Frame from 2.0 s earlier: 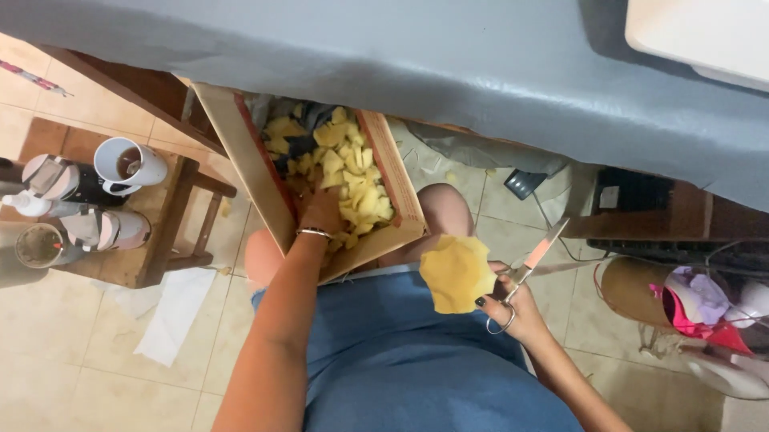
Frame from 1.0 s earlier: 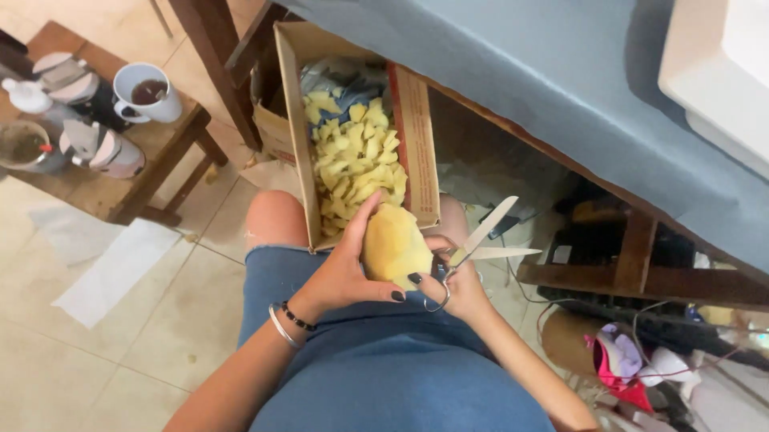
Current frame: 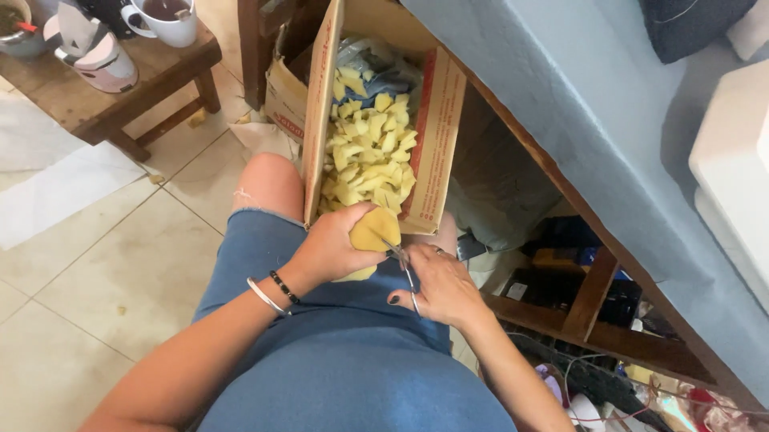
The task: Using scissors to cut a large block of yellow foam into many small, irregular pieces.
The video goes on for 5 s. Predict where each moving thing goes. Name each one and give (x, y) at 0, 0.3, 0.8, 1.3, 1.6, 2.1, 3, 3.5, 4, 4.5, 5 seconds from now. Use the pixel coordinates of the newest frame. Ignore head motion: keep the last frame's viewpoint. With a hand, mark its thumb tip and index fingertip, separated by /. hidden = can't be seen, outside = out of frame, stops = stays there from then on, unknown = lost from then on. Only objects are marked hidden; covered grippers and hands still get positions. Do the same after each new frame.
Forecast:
yellow foam block: (373, 238) (374, 232) (374, 215) (373, 227) (361, 209) (371, 223) (361, 216) (347, 235) (360, 244) (360, 247) (361, 230)
metal scissors: (401, 258) (399, 250) (400, 243) (396, 243) (397, 232) (396, 247) (400, 245) (385, 247) (394, 248) (392, 244) (406, 219)
left hand: (387, 257)/(383, 212) (387, 248)/(384, 214) (376, 236)/(381, 195) (368, 250)/(378, 208) (366, 244)/(353, 172) (370, 253)/(365, 193) (364, 251)/(358, 174) (363, 243)/(353, 198) (377, 239)/(375, 225) (374, 244)/(373, 230) (371, 246)/(378, 189)
right hand: (387, 298)/(406, 271) (382, 277)/(401, 273) (387, 269)/(402, 277) (383, 264)/(398, 268) (386, 253)/(393, 262) (380, 269)/(396, 257) (386, 266)/(405, 258) (373, 277)/(395, 263) (382, 268)/(404, 263) (380, 265)/(403, 258) (387, 248)/(392, 221)

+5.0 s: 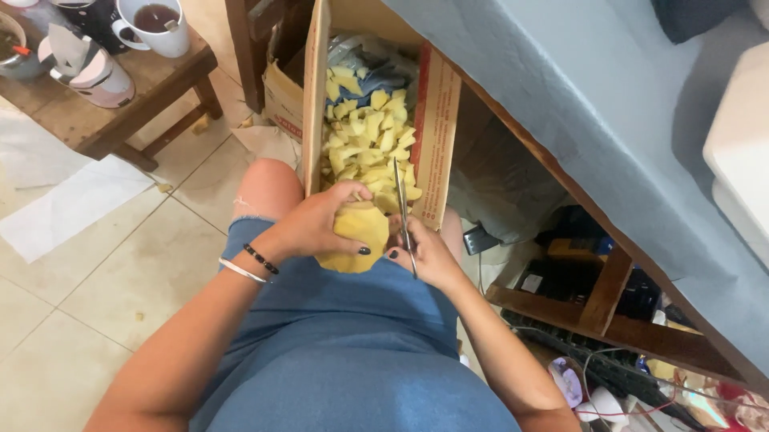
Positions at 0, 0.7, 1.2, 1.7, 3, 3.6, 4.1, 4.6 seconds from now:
metal scissors: (404, 221) (408, 231) (390, 257) (389, 248) (392, 237) (402, 224) (402, 254) (396, 243)
left hand: (366, 253)/(371, 194) (371, 249)/(362, 210) (371, 247)/(368, 219) (368, 241)/(366, 218) (367, 239)/(359, 202) (380, 271)/(376, 211) (374, 245)/(375, 230) (374, 242)/(375, 230)
right hand: (385, 252)/(391, 223) (388, 262)/(397, 252) (375, 289)/(391, 269) (373, 275)/(385, 262) (384, 256)/(389, 265) (376, 228)/(372, 243) (388, 288)/(408, 264) (387, 267)/(411, 263)

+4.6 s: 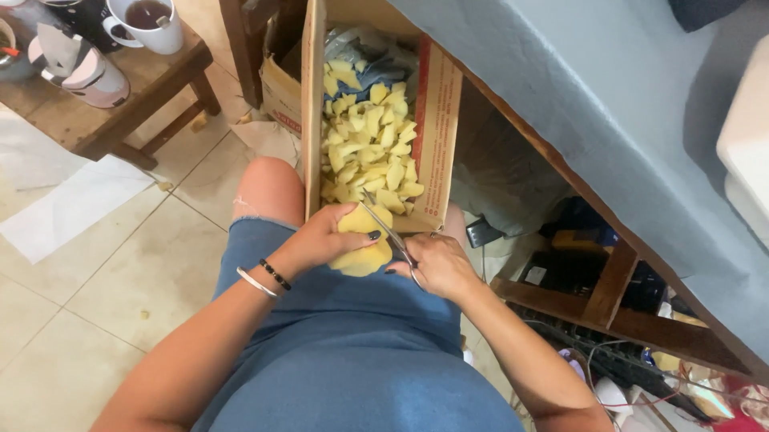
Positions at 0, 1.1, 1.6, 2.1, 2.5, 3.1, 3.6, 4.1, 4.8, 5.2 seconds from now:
yellow foam block: (363, 239) (367, 228) (374, 229) (361, 222) (363, 231) (348, 215) (378, 217) (367, 237) (357, 225) (350, 217)
metal scissors: (398, 241) (414, 229) (401, 207) (409, 250) (395, 243) (396, 233) (415, 215) (407, 219) (392, 248) (391, 249)
left hand: (375, 242)/(376, 229) (384, 253)/(367, 187) (396, 276)/(383, 176) (368, 235)/(369, 207) (369, 247)/(371, 219) (359, 230)/(355, 197) (396, 265)/(364, 162) (383, 264)/(368, 186) (363, 240)/(353, 185) (356, 230)/(344, 178)
right hand: (389, 266)/(413, 261) (383, 262)/(391, 232) (373, 259)/(381, 234) (391, 297)/(409, 263) (382, 271)/(406, 260) (387, 254)/(402, 263) (388, 241)/(403, 212) (395, 247)/(386, 232) (378, 275)/(397, 272) (380, 267)/(395, 276)

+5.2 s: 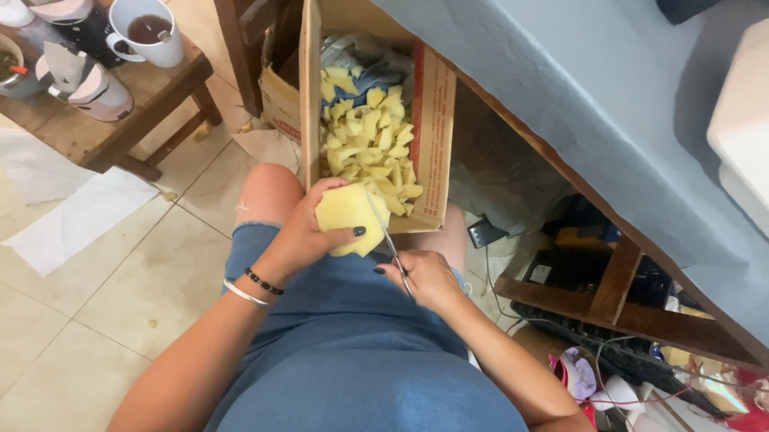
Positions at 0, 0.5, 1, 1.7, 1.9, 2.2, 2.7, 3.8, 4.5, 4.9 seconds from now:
yellow foam block: (351, 218) (336, 210) (339, 213) (346, 223) (349, 228) (346, 225) (347, 220) (361, 240) (354, 225) (365, 253)
metal scissors: (393, 250) (390, 238) (393, 252) (383, 255) (387, 254) (383, 255) (396, 239) (380, 250) (401, 239) (409, 238)
left hand: (357, 231)/(344, 181) (344, 228)/(325, 174) (347, 234)/(327, 176) (354, 243)/(342, 193) (353, 249)/(346, 199) (352, 244)/(345, 194) (354, 240)/(343, 181) (366, 238)/(364, 212) (369, 235)/(347, 189) (375, 308)/(362, 187)
right hand: (382, 268)/(398, 276) (382, 269)/(394, 278) (382, 287)/(398, 271) (374, 274)/(393, 276) (372, 283)/(394, 270) (371, 278)/(394, 276) (385, 265)/(397, 271) (373, 272)/(396, 264) (390, 259)/(399, 263) (383, 265)/(387, 236)

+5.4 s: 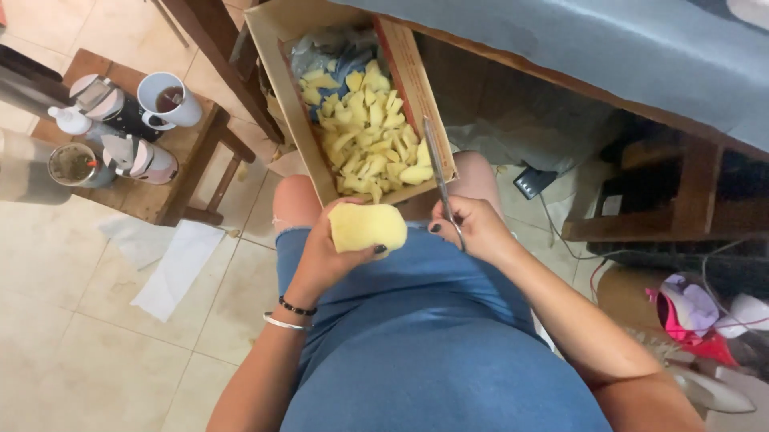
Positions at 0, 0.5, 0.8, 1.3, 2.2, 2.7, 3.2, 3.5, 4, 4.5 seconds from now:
yellow foam block: (368, 228) (363, 208) (363, 204) (352, 190) (350, 194) (338, 184) (354, 192) (344, 187) (359, 193) (339, 182)
metal scissors: (443, 196) (420, 224) (408, 215) (405, 202) (394, 204) (409, 200) (402, 209) (396, 205) (393, 203) (400, 198)
left hand: (377, 251)/(356, 199) (372, 218)/(360, 194) (373, 213)/(363, 186) (361, 199)/(348, 171) (360, 201)/(348, 169) (354, 193)/(334, 166) (369, 202)/(356, 170) (363, 185)/(349, 164) (370, 195)/(358, 175) (353, 195)/(329, 164)
right hand: (422, 228)/(426, 221) (415, 267)/(432, 236) (401, 244)/(424, 228) (402, 225)/(420, 227) (389, 228)/(406, 225) (404, 231)/(419, 217) (392, 236)/(412, 210) (387, 229)/(408, 228) (383, 224)/(402, 222) (397, 221)/(406, 227)

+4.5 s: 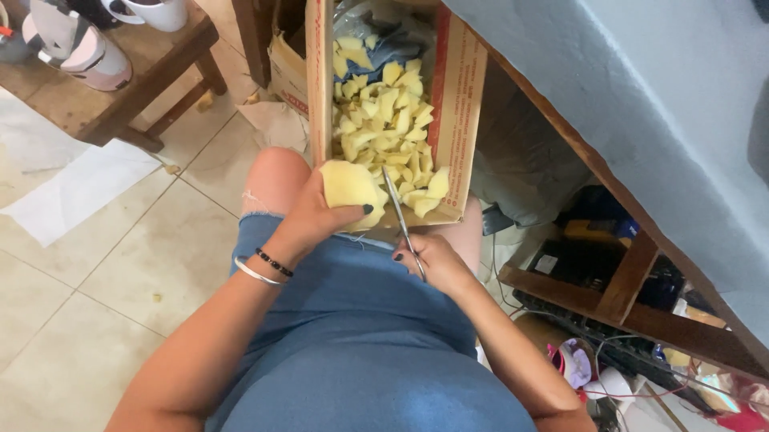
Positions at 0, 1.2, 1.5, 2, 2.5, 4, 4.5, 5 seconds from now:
yellow foam block: (353, 194) (381, 248) (363, 233) (371, 243) (364, 230) (374, 229) (360, 224) (372, 228)
metal scissors: (404, 227) (443, 247) (434, 260) (406, 268) (402, 253) (423, 224) (424, 244) (407, 241)
left hand: (366, 217)/(347, 169) (393, 274)/(378, 212) (381, 243)/(369, 205) (384, 251)/(383, 223) (378, 225)/(374, 207) (384, 252)/(365, 176) (370, 227)/(364, 189) (383, 237)/(382, 200)
right hand: (394, 251)/(398, 258) (418, 278)/(420, 263) (413, 305)/(420, 277) (385, 307)/(409, 276) (389, 276)/(412, 275) (401, 252)/(409, 235) (403, 271)/(415, 253) (394, 271)/(420, 264)

